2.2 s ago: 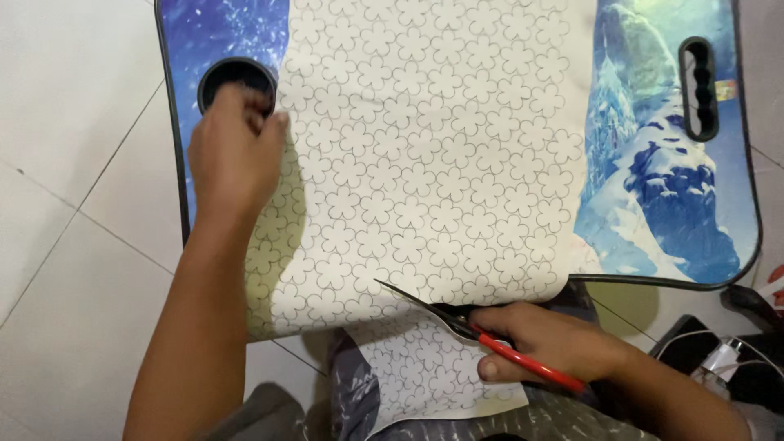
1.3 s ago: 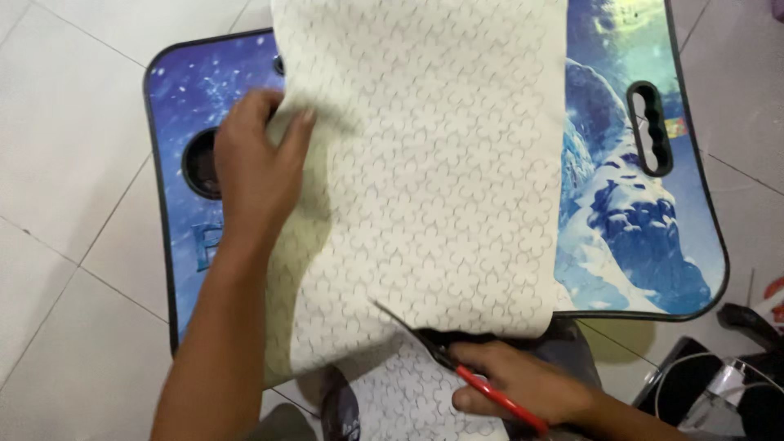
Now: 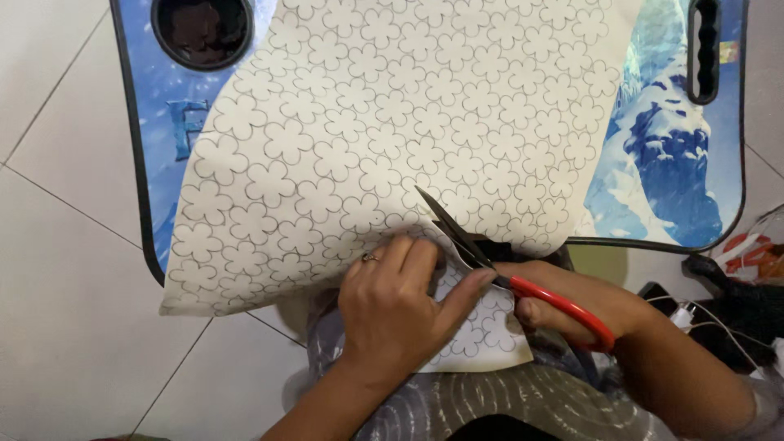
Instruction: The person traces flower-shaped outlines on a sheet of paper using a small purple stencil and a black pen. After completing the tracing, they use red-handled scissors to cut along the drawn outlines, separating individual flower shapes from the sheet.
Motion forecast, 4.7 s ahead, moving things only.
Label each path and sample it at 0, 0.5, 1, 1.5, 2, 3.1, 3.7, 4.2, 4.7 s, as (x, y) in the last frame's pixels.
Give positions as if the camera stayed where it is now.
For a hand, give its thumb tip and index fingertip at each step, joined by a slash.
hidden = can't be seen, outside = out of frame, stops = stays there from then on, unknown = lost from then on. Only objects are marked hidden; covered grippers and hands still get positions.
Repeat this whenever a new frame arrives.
white sheet with traced flower outlines: (410, 147) (406, 142) (410, 138) (413, 139) (414, 137) (421, 128) (427, 127) stops
red-handled scissors: (508, 282) (504, 278) (499, 269) (497, 268) (500, 265) (492, 256) (460, 262) (461, 268) (473, 265)
left hand: (486, 277)/(430, 278) (453, 288)/(434, 294) (452, 294)/(434, 301) (451, 291)/(431, 299) (451, 296)/(431, 305) (457, 301)/(435, 305) (458, 318)/(441, 315) (456, 320)/(440, 321) (459, 323)/(446, 319)
right hand: (525, 309)/(476, 291) (511, 316)/(489, 291) (493, 310)/(494, 293) (500, 306)/(507, 297) (501, 309)/(530, 300) (494, 304)/(536, 287) (462, 295)/(472, 295) (462, 301)/(467, 304) (471, 308)/(504, 299)

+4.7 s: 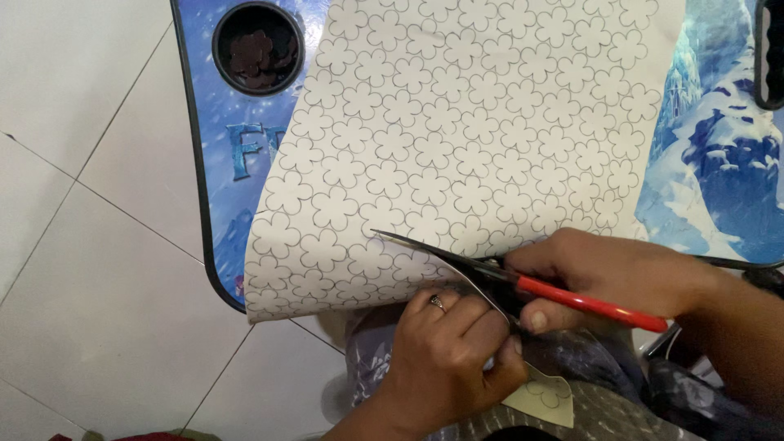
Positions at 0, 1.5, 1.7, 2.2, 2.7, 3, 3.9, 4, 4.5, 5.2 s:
white sheet with traced flower outlines: (468, 152) (478, 127) (478, 128) (481, 136) (482, 141) (479, 142) (478, 142) (478, 142) (480, 141) (486, 141)
red-handled scissors: (517, 282) (505, 268) (491, 269) (490, 277) (492, 279) (485, 281) (480, 283) (478, 279) (481, 276) (488, 277)
left hand: (507, 342)/(494, 338) (525, 343)/(514, 329) (528, 342)/(511, 333) (335, 223)/(318, 203) (353, 199)/(353, 175) (359, 198)/(359, 170) (354, 203)/(353, 174) (359, 207)/(356, 175) (360, 208)/(359, 174) (362, 210)/(363, 141)
right hand: (519, 327)/(550, 315) (522, 316)/(547, 297) (509, 309)/(522, 299) (514, 312)/(485, 307) (512, 322)/(473, 306) (501, 322)/(472, 296) (499, 321)/(476, 306) (496, 327)/(472, 301) (498, 317)/(470, 291) (502, 322)/(500, 292)

